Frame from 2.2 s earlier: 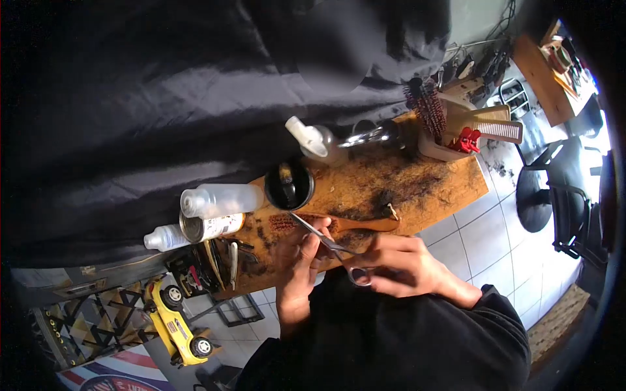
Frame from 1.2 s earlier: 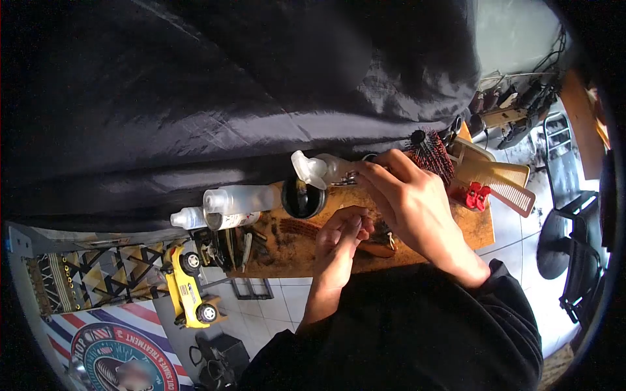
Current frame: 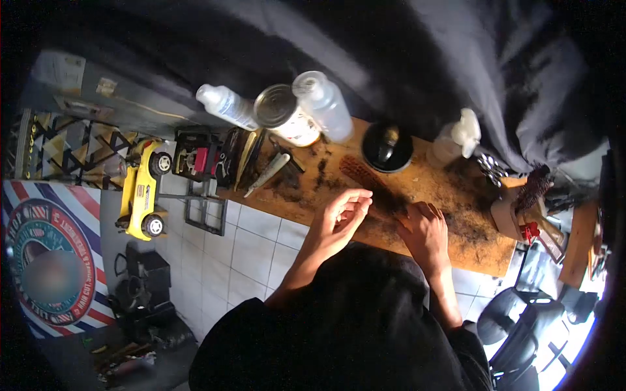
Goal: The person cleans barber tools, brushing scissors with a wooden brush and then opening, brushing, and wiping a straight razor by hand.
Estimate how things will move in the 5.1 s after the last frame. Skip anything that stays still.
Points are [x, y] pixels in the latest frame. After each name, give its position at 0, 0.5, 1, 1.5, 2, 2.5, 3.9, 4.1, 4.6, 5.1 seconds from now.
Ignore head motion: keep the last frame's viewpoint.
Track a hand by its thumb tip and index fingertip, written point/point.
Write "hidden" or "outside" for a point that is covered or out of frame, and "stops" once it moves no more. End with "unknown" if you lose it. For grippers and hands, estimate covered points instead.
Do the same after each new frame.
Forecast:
wooden bristle brush: [379, 191] [294, 184] [306, 181] [385, 222] [381, 214] [375, 196] [342, 201] [309, 209] [295, 231] [359, 171]
white-handled straight razor: [268, 173] [272, 169] [284, 172] [334, 205] [337, 203] [345, 232] [322, 209] [328, 175] [338, 184] [324, 187]
left hand: [364, 206]/[366, 195] [271, 185]/[260, 168] [276, 185]/[274, 173] [327, 213]/[329, 197] [334, 211]/[337, 193] [330, 239]/[338, 222] [319, 197]/[339, 208] [302, 184]/[322, 190] [318, 175]/[349, 184] [312, 175]/[328, 195]
right hand: [403, 224]/[410, 208] [334, 218]/[338, 201] [328, 222]/[335, 216] [397, 257]/[401, 259] [391, 251]/[401, 257] [362, 242]/[377, 224] [351, 245]/[372, 214] [344, 237]/[350, 208] [323, 253]/[339, 223] [363, 210]/[389, 194]

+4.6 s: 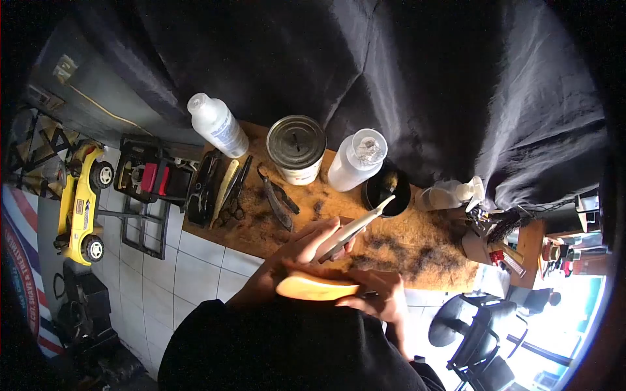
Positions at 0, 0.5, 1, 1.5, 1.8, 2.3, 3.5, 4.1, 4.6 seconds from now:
wooden bristle brush: [328, 287] [400, 228] [409, 226] [351, 265] [384, 243] [410, 226] [363, 245] [337, 262] [318, 288]
white-handled straight razor: [350, 231] [344, 237] [340, 255] [361, 243] [342, 248] [348, 252] [333, 256] [356, 240] [353, 243]
left hand: [334, 223]/[357, 230] [335, 225]/[346, 244] [334, 244]/[345, 258] [335, 237]/[352, 243] [338, 235]/[354, 242] [341, 245]/[355, 252] [334, 236]/[349, 243] [328, 241]/[338, 241] [343, 244]/[359, 246]
right hand: [345, 301]/[357, 271] [388, 259]/[402, 241] [393, 260]/[413, 237] [358, 287]/[374, 254] [375, 279]/[395, 248] [395, 259]/[416, 236] [364, 274]/[385, 245] [348, 287]/[360, 255] [338, 303]/[347, 269]

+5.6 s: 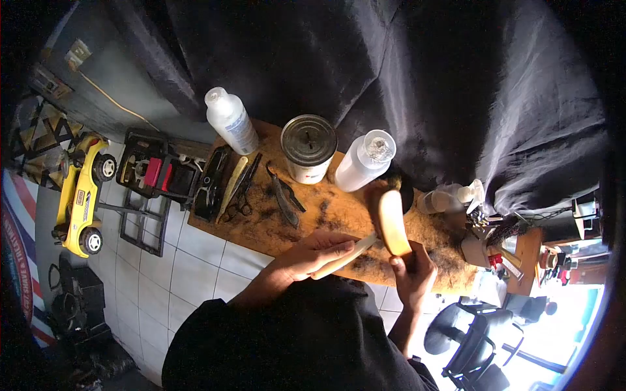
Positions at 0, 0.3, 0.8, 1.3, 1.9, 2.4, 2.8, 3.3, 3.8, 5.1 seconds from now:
wooden bristle brush: [394, 229] [324, 285] [376, 257] [377, 235] [381, 235] [323, 280] [379, 238] [358, 251] [337, 270] [331, 282]
white-handled straight razor: [345, 257] [357, 244] [346, 264] [347, 257] [348, 254] [355, 237] [349, 256] [336, 260] [359, 239] [366, 245]
left hand: [351, 244]/[356, 254] [352, 240]/[366, 244] [352, 253]/[365, 256] [346, 237]/[356, 244] [350, 239]/[356, 251] [341, 237]/[359, 239] [351, 245]/[362, 249] [341, 236]/[351, 237] [349, 240]/[361, 241] [358, 251]/[367, 249]
right hand: [388, 256]/[402, 245] [343, 309]/[352, 276] [372, 282]/[387, 256] [370, 268]/[384, 248] [378, 266]/[390, 247] [341, 298]/[351, 269] [377, 269]/[394, 248] [364, 280]/[381, 254] [350, 294]/[362, 263] [351, 300]/[361, 268]

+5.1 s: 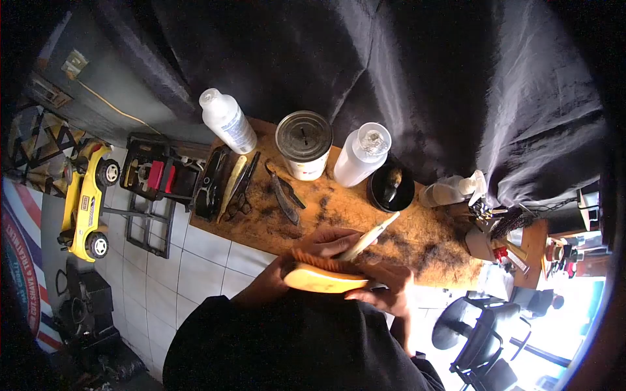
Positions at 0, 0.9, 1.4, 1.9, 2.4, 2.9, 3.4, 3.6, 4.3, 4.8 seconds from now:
wooden bristle brush: [331, 279] [376, 238] [357, 252] [374, 240] [378, 235] [349, 253] [334, 282] [401, 221] [407, 228] [389, 232]
white-handled straight razor: [366, 240] [349, 254] [337, 261] [349, 254] [350, 253] [364, 234] [355, 234] [352, 252] [359, 261] [350, 255]
left hand: [357, 246]/[367, 245] [350, 240]/[359, 247] [348, 239]/[358, 246] [348, 242]/[354, 246] [351, 238]/[361, 243] [348, 239]/[364, 238] [346, 233]/[363, 228] [351, 240]/[366, 235] [356, 247]/[370, 244] [351, 242]/[366, 234]
right hand: [351, 296]/[361, 264] [374, 271]/[392, 247] [362, 280]/[379, 251] [371, 274]/[386, 248] [374, 270]/[391, 247] [362, 282]/[378, 252] [357, 298]/[365, 263] [395, 259]/[414, 236] [397, 264]/[414, 240] [386, 264]/[404, 240]

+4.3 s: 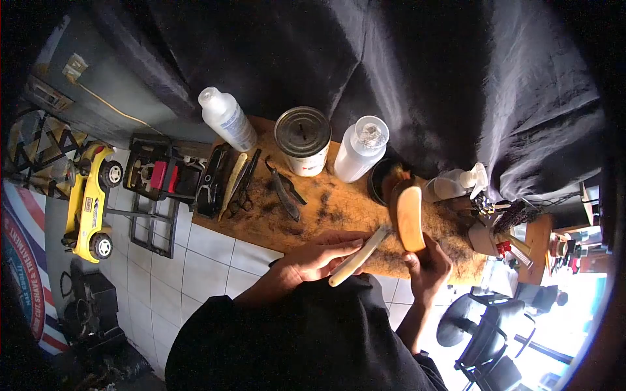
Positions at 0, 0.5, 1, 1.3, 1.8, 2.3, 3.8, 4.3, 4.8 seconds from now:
wooden bristle brush: [408, 222] [390, 227] [344, 261] [386, 227] [401, 214] [392, 214] [432, 210] [390, 234] [431, 212]
white-handled straight razor: [360, 256] [351, 249] [360, 221] [351, 245] [356, 239] [353, 249] [342, 263] [328, 243] [346, 228]
left hand: [357, 242]/[371, 239] [351, 236]/[367, 229] [348, 229]/[361, 225] [350, 231]/[364, 223] [350, 234]/[364, 225] [352, 241]/[364, 231] [343, 238]/[358, 260] [339, 223]/[347, 233] [342, 227]/[354, 233]
right hand: [398, 258]/[416, 234] [388, 259]/[405, 235] [362, 283]/[373, 253] [382, 264]/[397, 236] [395, 249]/[411, 231] [389, 250]/[405, 234] [405, 242]/[421, 228] [382, 267]/[395, 245] [412, 240]/[424, 228]

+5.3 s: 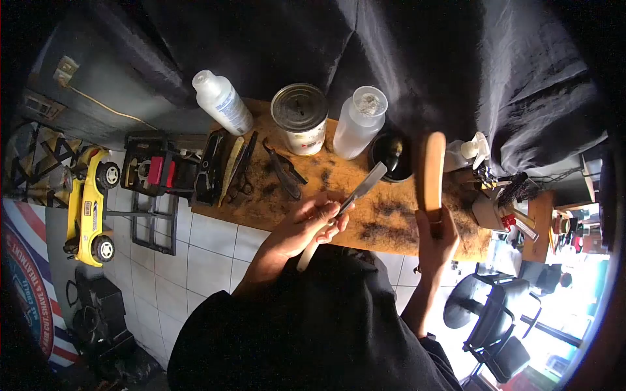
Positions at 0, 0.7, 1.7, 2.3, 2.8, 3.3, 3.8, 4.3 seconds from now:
wooden bristle brush: [432, 186] [409, 194] [305, 217] [352, 210] [319, 212] [345, 265] [374, 274] [380, 279]
white-handled straight razor: [339, 212] [299, 223] [238, 230] [240, 243] [241, 238] [302, 205] [314, 225] [316, 211]
left hand: [337, 205]/[350, 208] [298, 213]/[312, 215] [237, 210]/[256, 214] [238, 229]/[259, 236] [239, 220]/[262, 223] [297, 183]/[321, 179] [304, 210]/[316, 199] [305, 186]/[317, 174]
right hand: [416, 215]/[426, 206] [395, 225]/[399, 221] [302, 253]/[322, 231] [333, 244]/[350, 239] [317, 247]/[335, 223] [371, 279]/[368, 249] [400, 277]/[391, 251] [406, 283]/[398, 261]

